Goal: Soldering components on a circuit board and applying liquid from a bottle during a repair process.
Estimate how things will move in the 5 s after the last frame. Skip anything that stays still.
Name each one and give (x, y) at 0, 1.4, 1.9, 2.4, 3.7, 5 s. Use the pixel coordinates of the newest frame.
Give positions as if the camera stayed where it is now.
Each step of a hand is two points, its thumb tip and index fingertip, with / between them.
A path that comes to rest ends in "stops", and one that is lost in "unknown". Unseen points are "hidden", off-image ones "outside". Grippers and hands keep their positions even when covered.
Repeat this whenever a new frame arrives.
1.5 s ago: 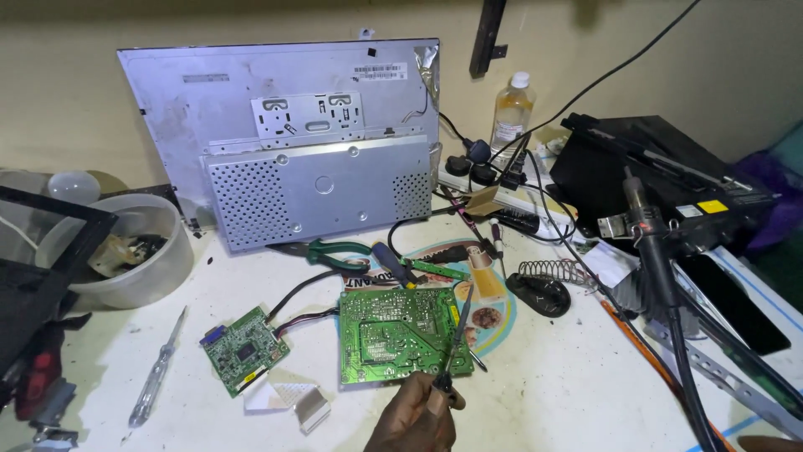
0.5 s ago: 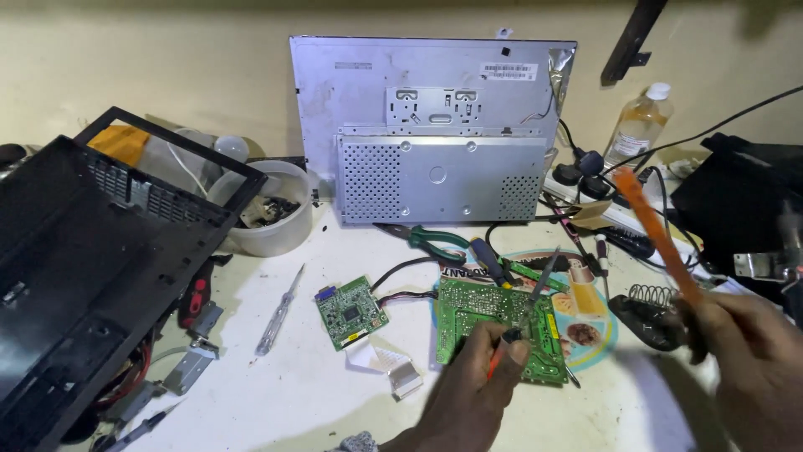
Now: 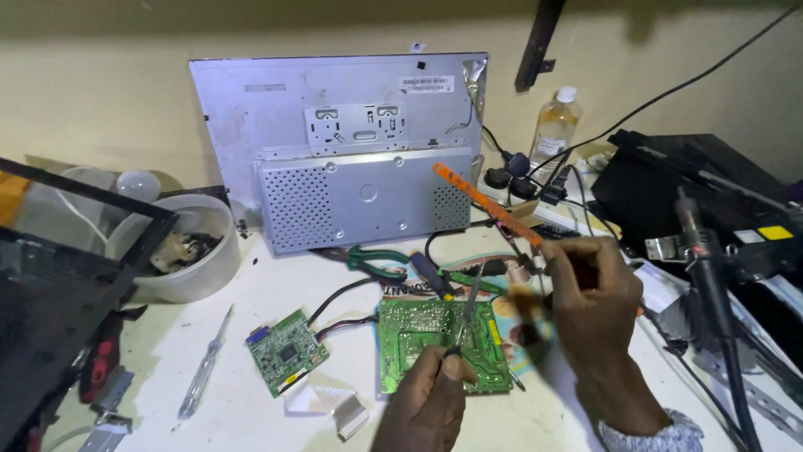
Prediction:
soldering iron with translucent red-lit handle: (452, 355) (457, 377) (455, 369) (447, 361) (451, 375) (455, 392)
orange hacksaw blade: (533, 239) (487, 279) (476, 298) (517, 259) (509, 281) (801, 345)
left hand: (456, 359)/(477, 385) (456, 358)/(477, 387) (444, 345)/(468, 384) (450, 350)/(456, 383) (456, 357)/(474, 384) (484, 414)/(473, 415)
right hand: (534, 260)/(544, 264) (496, 281)/(502, 292) (499, 282)/(503, 296) (523, 266)/(516, 277) (512, 280)/(511, 290) outside

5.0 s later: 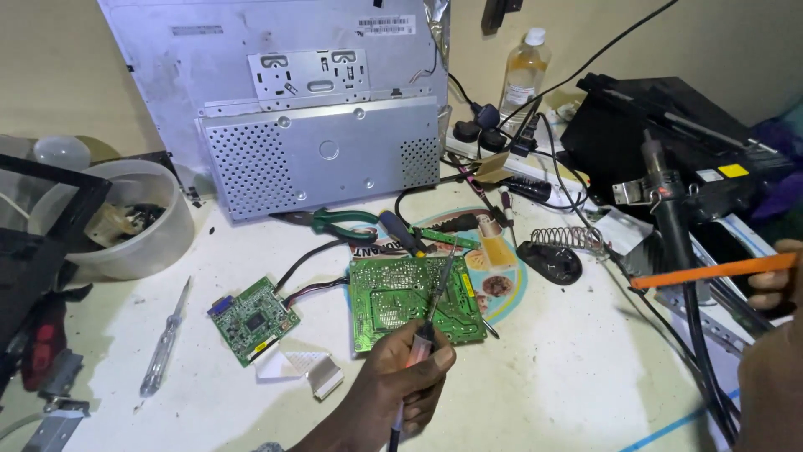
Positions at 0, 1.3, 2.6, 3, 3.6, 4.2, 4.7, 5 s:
soldering iron with translucent red-lit handle: (424, 336) (437, 342) (436, 337) (442, 339) (544, 317) (613, 323) (593, 330) (588, 330)
orange hacksaw blade: (747, 266) (605, 301) hidden hidden (600, 245) stops
left hand: (453, 353)/(443, 356) (448, 348)/(467, 341) (450, 345)/(465, 340) (454, 349)/(469, 339) (520, 290)/(548, 334) (516, 198)/(511, 204) (515, 204)/(517, 206) (530, 200)/(521, 195)
right hand: (764, 262)/(780, 228) (613, 295)/(600, 292) unknown

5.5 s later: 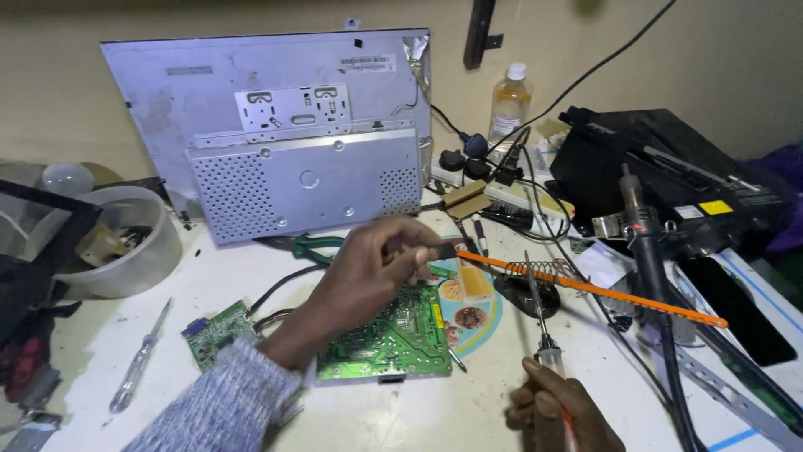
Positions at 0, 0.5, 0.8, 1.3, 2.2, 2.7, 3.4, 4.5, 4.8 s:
soldering iron with translucent red-lit handle: (550, 355) (438, 356) (447, 357) (447, 353) (457, 291) (447, 336) (450, 340) (445, 345) (444, 347)
short piece of solder wire: (423, 260) (401, 400) (409, 406) (405, 408) (334, 330) stops
left hand: (430, 250)/(436, 247) (400, 415)/(398, 387) (405, 415)/(407, 389) (394, 406)/(391, 406) (335, 331)/(321, 343) stops
right hand: (542, 367)/(537, 366) (402, 415)/(407, 387) (414, 419)/(420, 387) (416, 401)/(423, 375) (458, 301)/(448, 272) (457, 339)/(457, 329) (457, 347)/(459, 330) (448, 356)/(455, 339) (444, 361)/(452, 343)

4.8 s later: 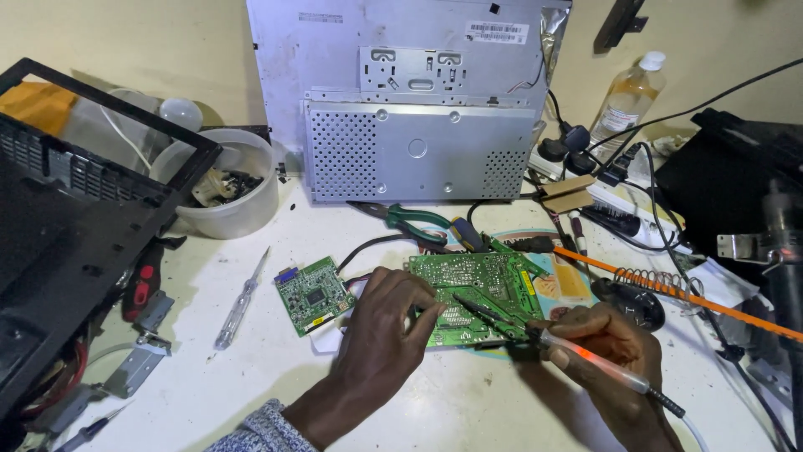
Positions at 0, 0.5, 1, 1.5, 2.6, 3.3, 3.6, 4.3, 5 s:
soldering iron with translucent red-lit handle: (552, 340) (551, 338) (551, 337) (545, 336) (543, 340) (542, 329) (542, 327) (552, 326) (559, 338)
short piece of solder wire: (447, 303) (447, 302) (446, 303) (442, 303) (445, 305) (499, 356) (502, 358) (499, 346) (449, 307)
left hand: (442, 306)/(432, 315) (441, 306)/(432, 316) (440, 307)/(431, 317) (436, 306)/(429, 317) (442, 307)/(431, 316) (497, 356)/(495, 354) (500, 361)/(494, 356) (484, 349)/(479, 347) (444, 311)/(433, 319)
right hand: (553, 355)/(560, 338) (553, 354)/(561, 336) (557, 351)/(562, 336) (553, 350)/(554, 333) (548, 353)/(551, 332) (509, 366)/(518, 312) (509, 360)/(519, 308) (528, 344)/(525, 304) (571, 355)/(569, 328)

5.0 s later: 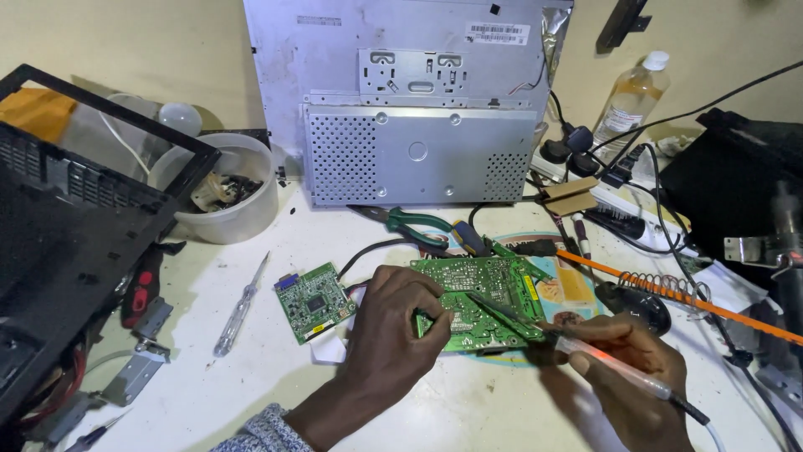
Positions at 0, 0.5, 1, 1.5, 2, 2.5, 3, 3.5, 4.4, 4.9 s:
soldering iron with translucent red-lit handle: (565, 343) (563, 349) (561, 350) (560, 352) (560, 351) (559, 352) (561, 352) (562, 352) (560, 353) (599, 327)
short piece of solder wire: (453, 311) (454, 309) (455, 310) (454, 310) (455, 310) (455, 310) (455, 310) (454, 310) (455, 310) (507, 348)
left hand: (448, 316)/(437, 324) (449, 315)/(438, 323) (449, 315)/(438, 324) (449, 315)/(440, 323) (449, 315)/(440, 322) (450, 316)/(439, 324) (450, 314)/(438, 324) (451, 315)/(442, 323) (451, 315)/(440, 324) (494, 347)/(488, 345)
right hand: (578, 360)/(575, 333) (572, 365)/(571, 341) (567, 366)/(569, 340) (563, 374)/(568, 346) (564, 374)/(568, 348) (561, 375)/(565, 349) (567, 365)/(565, 344) (568, 366)/(565, 342) (567, 368)/(566, 342) (600, 348)/(585, 303)

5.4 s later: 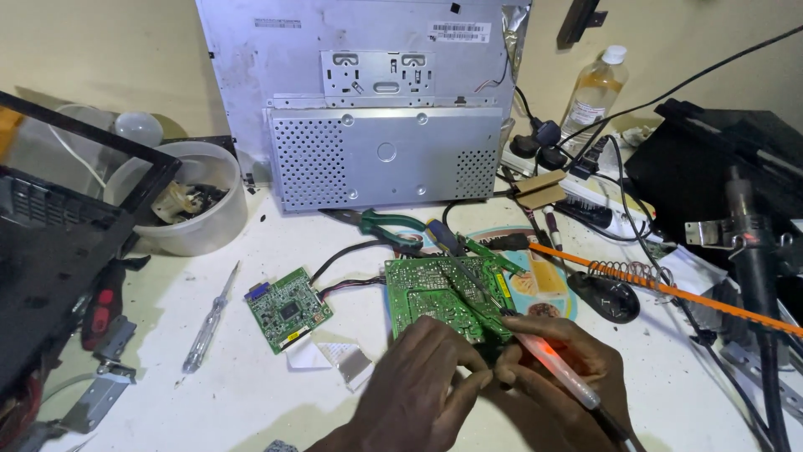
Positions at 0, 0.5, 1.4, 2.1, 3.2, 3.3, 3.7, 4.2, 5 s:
soldering iron with translucent red-lit handle: (527, 336) (584, 323) (562, 360) (554, 367) (581, 356) (584, 345) (558, 360) (552, 367) (547, 374)
short piece of solder wire: (493, 372) (453, 338) (446, 327) (449, 326) (448, 325) (448, 325) (451, 320) stops
left hand: (491, 375)/(477, 373) (454, 343)/(444, 347) (441, 332)/(432, 339) (445, 328)/(435, 338) stops
right hand: (506, 370)/(504, 319) (562, 336)/(554, 301) (573, 372)/(564, 342) (554, 386)/(558, 352) (578, 371)/(577, 346) (594, 360)/(592, 338) (553, 373)/(564, 352) (550, 376)/(560, 359) (544, 391)/(549, 363)

